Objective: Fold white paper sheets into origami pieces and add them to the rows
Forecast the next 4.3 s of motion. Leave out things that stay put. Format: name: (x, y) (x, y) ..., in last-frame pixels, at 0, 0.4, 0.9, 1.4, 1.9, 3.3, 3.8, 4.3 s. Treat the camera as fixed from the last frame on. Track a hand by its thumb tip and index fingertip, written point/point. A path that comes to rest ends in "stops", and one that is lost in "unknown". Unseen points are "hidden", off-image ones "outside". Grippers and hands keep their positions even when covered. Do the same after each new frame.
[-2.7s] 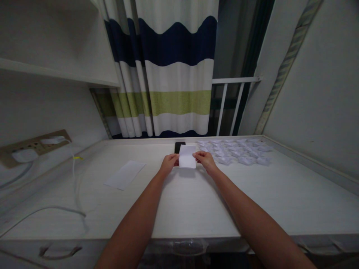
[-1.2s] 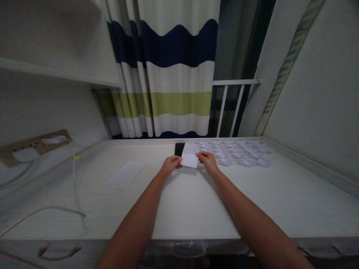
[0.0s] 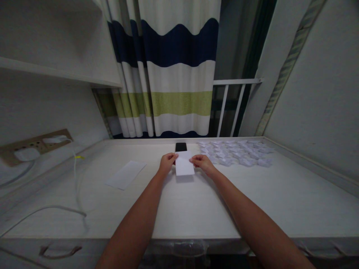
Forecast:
left hand: (180, 155)/(178, 160) (178, 153)/(177, 157) (183, 158)/(181, 159) (181, 156)/(180, 157) (180, 157)/(181, 155) (186, 161)/(184, 152) (184, 157)/(184, 158) (184, 157)/(185, 157)

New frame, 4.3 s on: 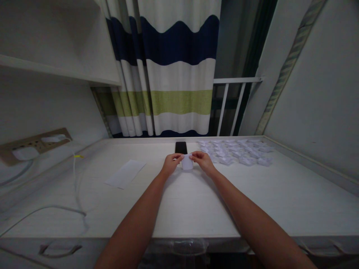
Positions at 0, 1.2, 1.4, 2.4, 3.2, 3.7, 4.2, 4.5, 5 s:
folded white paper sheet: (187, 162) (187, 164) (187, 164) (186, 163) (184, 160) (182, 159) (181, 158) stops
left hand: (184, 157)/(186, 156) (184, 157)/(185, 158) (184, 157)/(184, 158) (183, 156)/(183, 158) (180, 154)/(180, 155) (178, 152)/(179, 154) (177, 152)/(177, 153) (178, 151)/(179, 152) (180, 152)/(181, 151)

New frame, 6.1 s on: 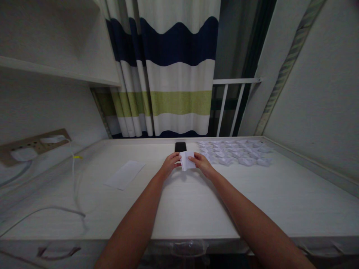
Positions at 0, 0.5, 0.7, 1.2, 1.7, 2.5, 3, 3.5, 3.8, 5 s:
folded white paper sheet: (187, 161) (185, 162) (185, 164) (183, 165) stops

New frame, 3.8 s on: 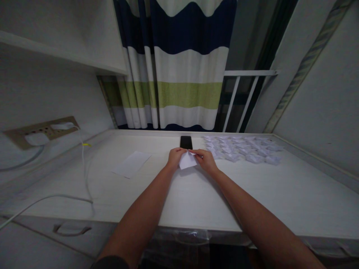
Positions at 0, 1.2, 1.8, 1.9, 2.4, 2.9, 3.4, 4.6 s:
left hand: (187, 151)/(187, 152) (188, 149)/(188, 150) (190, 149)/(188, 146) (191, 150)/(188, 144) (194, 155)/(192, 151) (192, 157)/(192, 152) stops
right hand: (196, 156)/(188, 151) (191, 156)/(191, 147) (192, 156)/(193, 153) stops

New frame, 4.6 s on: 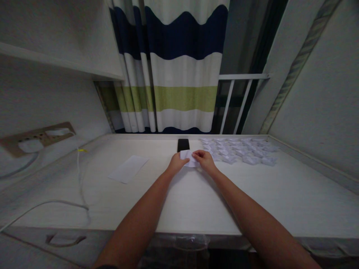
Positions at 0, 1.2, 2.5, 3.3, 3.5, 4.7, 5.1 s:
folded white paper sheet: (189, 158) (187, 156) (190, 161) (190, 161) (190, 161) (191, 165) (190, 166)
left hand: (188, 160)/(188, 154) (186, 156)/(184, 153) (188, 154)/(190, 150) (190, 153)/(191, 150) (194, 157)/(193, 155) (194, 163)/(190, 166) (194, 163)/(189, 167)

